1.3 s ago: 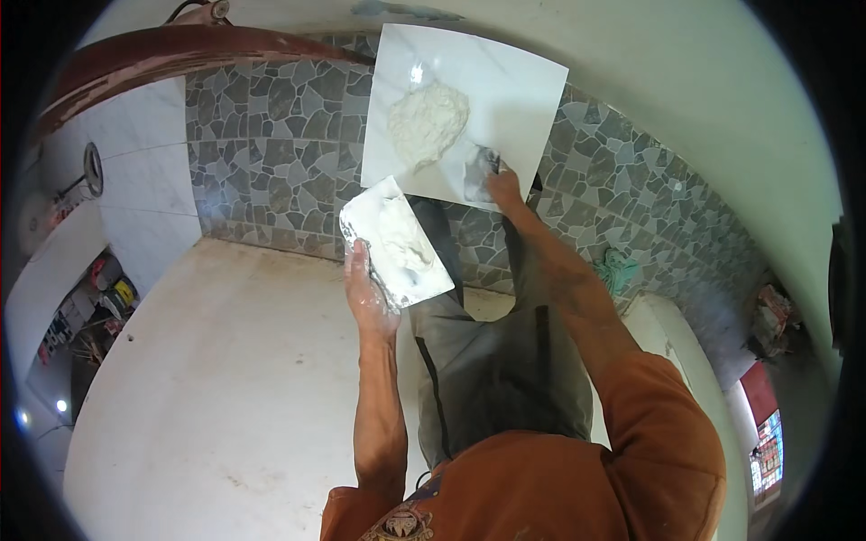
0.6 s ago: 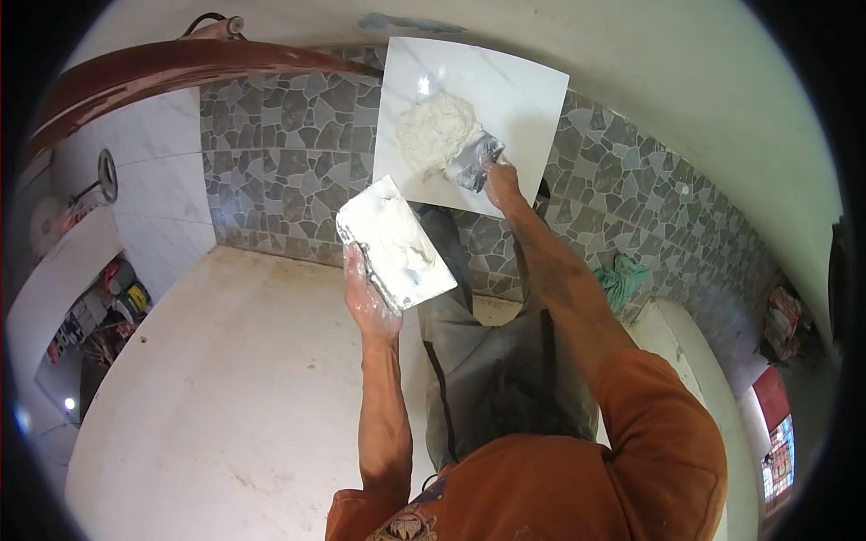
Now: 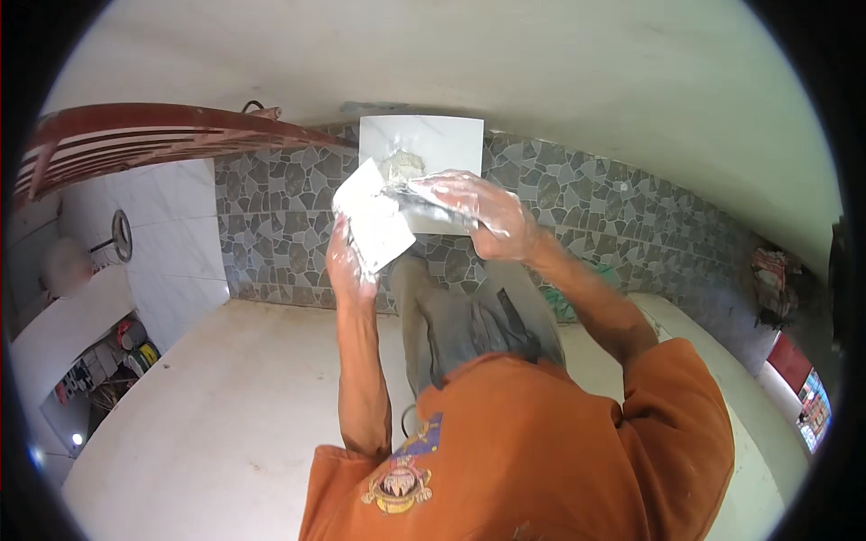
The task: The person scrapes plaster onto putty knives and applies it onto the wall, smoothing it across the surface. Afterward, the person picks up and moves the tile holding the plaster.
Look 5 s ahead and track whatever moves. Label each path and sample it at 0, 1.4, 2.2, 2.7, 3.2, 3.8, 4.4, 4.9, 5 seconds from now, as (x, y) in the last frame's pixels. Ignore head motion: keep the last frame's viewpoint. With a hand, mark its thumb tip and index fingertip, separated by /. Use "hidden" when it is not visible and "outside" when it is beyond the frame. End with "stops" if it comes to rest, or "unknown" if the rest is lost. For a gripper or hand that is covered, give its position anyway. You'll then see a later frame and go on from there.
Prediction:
wide plaster-coated putty knife: (375, 216) (559, 74) (533, 186) (521, 177) (478, 151) (389, 218) (376, 209) (368, 208) (368, 207)
shiny metal putty knife with dark grip: (440, 197) (596, 207) (596, 207) (584, 233) (553, 211) (513, 148) (499, 129) (506, 120) (512, 119)
left hand: (338, 222)/(353, 206) (488, 94)/(507, 51) (442, 186)/(537, 193) (438, 168)/(526, 177) (423, 159)/(482, 149) (380, 236)/(377, 231) (371, 224)/(370, 215) (360, 224)/(359, 216) (356, 224)/(357, 215)
right hand: (456, 212)/(433, 184) (641, 236)/(639, 208) (619, 229)/(609, 193) (604, 254)/(599, 225) (579, 240)/(577, 225) (512, 154)/(514, 150) (505, 132)/(507, 129) (514, 120)/(516, 117) (516, 119)/(520, 116)

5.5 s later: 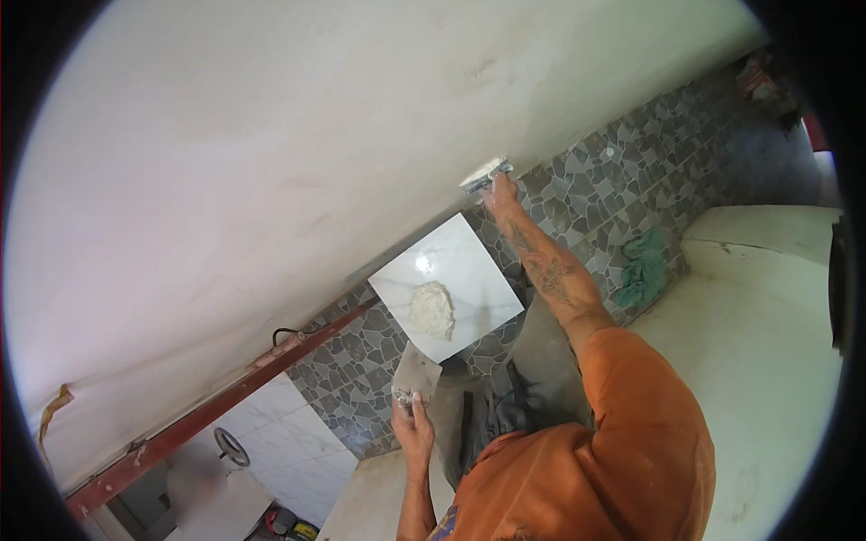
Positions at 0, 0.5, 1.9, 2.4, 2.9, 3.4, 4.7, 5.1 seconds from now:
wide plaster-coated putty knife: (417, 375) (395, 374) (385, 359) (391, 358) (414, 367) (414, 372) (352, 371) (352, 365)
shiny metal putty knife with dark grip: (486, 176) (487, 149) outside (547, 204) (491, 209) (481, 195) (432, 108) outside
left hand: (415, 396)/(410, 385) (397, 397)/(391, 381) (389, 386)/(383, 366) (393, 383)/(387, 369) (415, 384)/(408, 374) (414, 389)/(409, 380) (353, 397)/(350, 380) (355, 392)/(352, 375)
right hand: (492, 172)/(492, 166) (493, 144)/(494, 135) outside (562, 201)/(555, 183) (496, 204)/(498, 201) (481, 186)/(483, 182) (453, 82)/(456, 80) outside

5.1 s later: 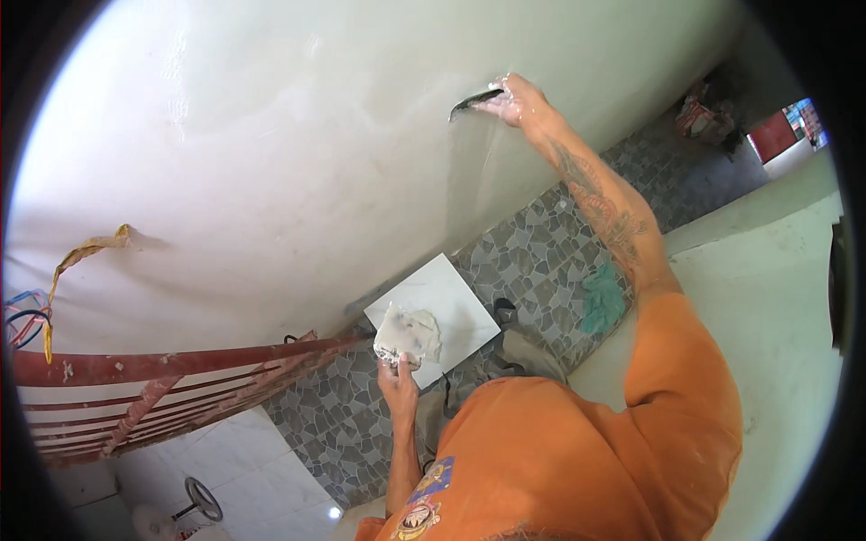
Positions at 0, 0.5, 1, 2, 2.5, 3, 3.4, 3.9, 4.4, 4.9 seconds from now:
wide plaster-coated putty knife: (401, 335) (408, 334) (401, 356) (415, 394) (405, 360) (403, 312) (404, 303) (372, 319) (371, 361) (370, 359)
shiny metal putty knife with dark grip: (475, 100) (522, 59) (482, 275) (448, 343) (464, 307) (429, 259) (423, 283) (460, 315) (450, 365) (428, 359)
left hand: (402, 357)/(398, 346) (411, 354)/(405, 342) (402, 368)/(390, 365) (416, 402)/(404, 403) (391, 378)/(384, 375) (380, 314)/(387, 311) (384, 299)/(392, 295) (351, 315)/(356, 313) (353, 354)/(357, 353) (348, 355)/(352, 353)
right hand: (495, 81)/(491, 83) (556, 51)/(541, 43) (492, 278)/(492, 272) (458, 355)/(453, 351) (468, 305)/(463, 309) (450, 271)/(442, 263) (444, 292)/(420, 290) (467, 314)/(466, 311) (456, 363)/(458, 365) (432, 359)/(431, 359)

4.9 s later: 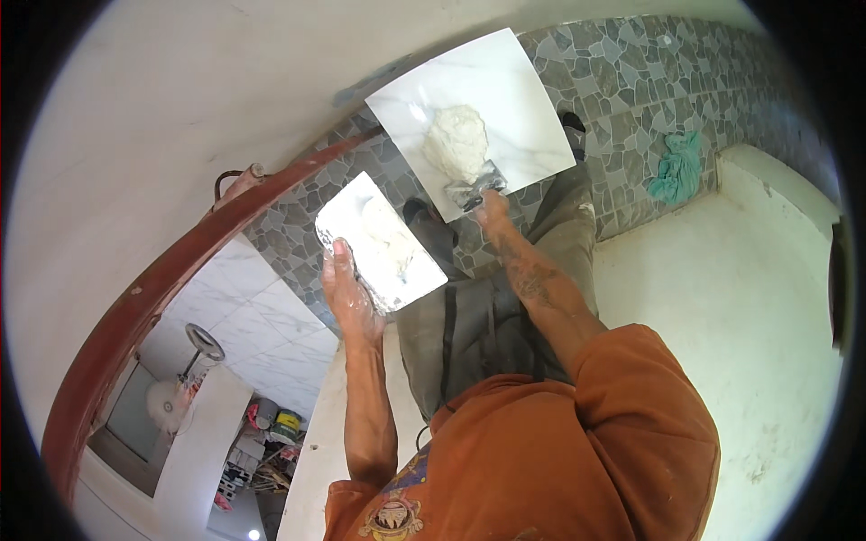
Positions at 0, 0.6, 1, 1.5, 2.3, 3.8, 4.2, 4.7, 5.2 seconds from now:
wide plaster-coated putty knife: (380, 243) (380, 228) (397, 226) (416, 215) (141, 396) hidden hidden hidden (765, 367)
shiny metal putty knife with dark grip: (476, 187) (494, 139) (568, 138) (688, 278) (751, 88) hidden (790, 234) (798, 368) (753, 340)
left hand: (337, 244)/(349, 225) (329, 239)/(348, 214) (326, 244)/(349, 202) (335, 225)/(372, 182) (56, 404)/(49, 297) unknown
right hand: (482, 189)/(480, 187) (511, 141)/(502, 125) (604, 159)/(581, 115) (749, 346)/(741, 231) (752, 195)/(746, 135) unknown

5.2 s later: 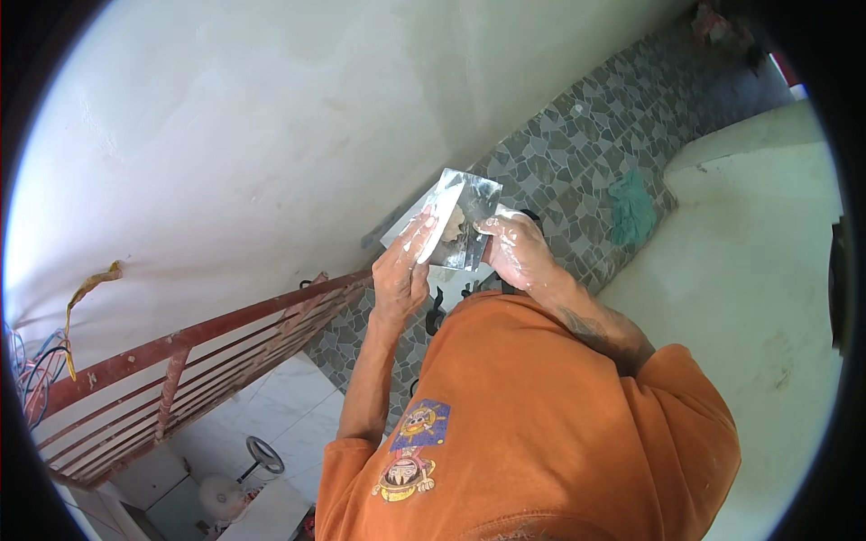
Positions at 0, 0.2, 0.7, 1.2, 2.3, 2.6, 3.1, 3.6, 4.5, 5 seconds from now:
wide plaster-coated putty knife: (433, 216) (427, 221) (444, 225) (438, 220) (455, 288) (450, 294) (433, 285) (415, 280) (387, 261) (384, 249)
shiny metal putty knife with dark grip: (465, 220) (464, 220) (475, 219) (472, 226) (492, 155) (483, 147) (480, 128) (471, 101) (451, 8) outside
left hand: (421, 252)/(431, 225) (420, 255)/(425, 223) (411, 258)/(435, 222) (408, 253)/(432, 214) (455, 303)/(455, 299) (453, 309)/(451, 312) (436, 307)/(433, 304) (415, 302)/(413, 296) (387, 284)/(387, 276) (385, 275)/(385, 270)
right hand: (484, 223)/(466, 208) (489, 224)/(468, 209) (492, 225)/(470, 208) (491, 233)/(471, 212) (495, 156)/(492, 151) (485, 145)/(484, 143) (484, 126)/(481, 124) (477, 95)/(473, 93) outside outside

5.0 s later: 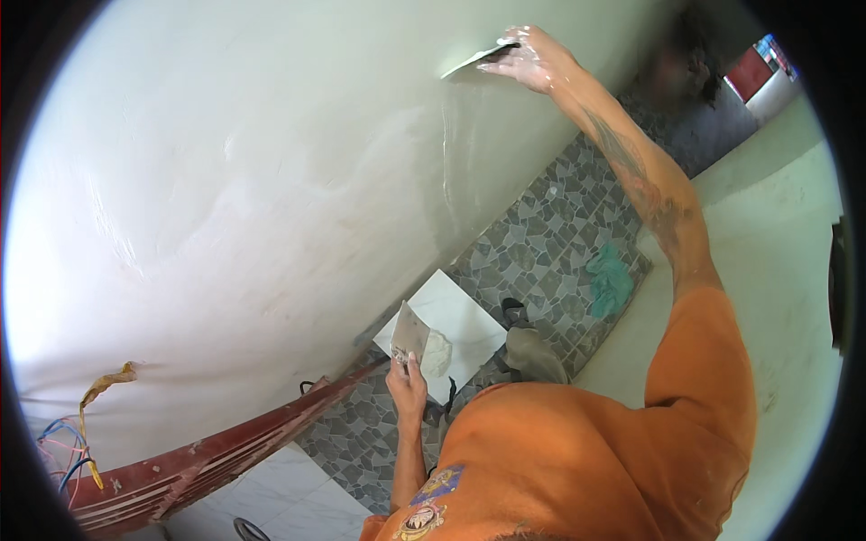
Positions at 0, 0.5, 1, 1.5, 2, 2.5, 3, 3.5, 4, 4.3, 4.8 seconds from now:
wide plaster-coated putty knife: (409, 333) (404, 340) (407, 346) (411, 344) (413, 353) (440, 348) (445, 345) (445, 342) (448, 339) stops
shiny metal putty knife with dark grip: (478, 60) (533, 82) (459, 130) (462, 125) (458, 79) (437, 123) (444, 213) (464, 230) (475, 243) (472, 249) (384, 201)
left hand: (411, 357)/(409, 352) (408, 358)/(401, 348) (412, 366)/(406, 357) (415, 364)/(405, 353) (418, 370)/(412, 364) (448, 361)/(439, 360) (449, 358)/(433, 354) (450, 356)/(432, 350) (447, 354)/(433, 345) (439, 347)/(437, 336) (439, 346)/(438, 336)
right hand: (509, 39)/(501, 40) (529, 102)/(536, 97) (472, 155)/(474, 129) (479, 141)/(481, 121) (476, 84)/(454, 57) (457, 139)/(422, 124) (464, 216)/(445, 216) (468, 235)/(458, 233) (481, 245)/(473, 238) (487, 244)/(479, 240) (417, 201)/(396, 185)

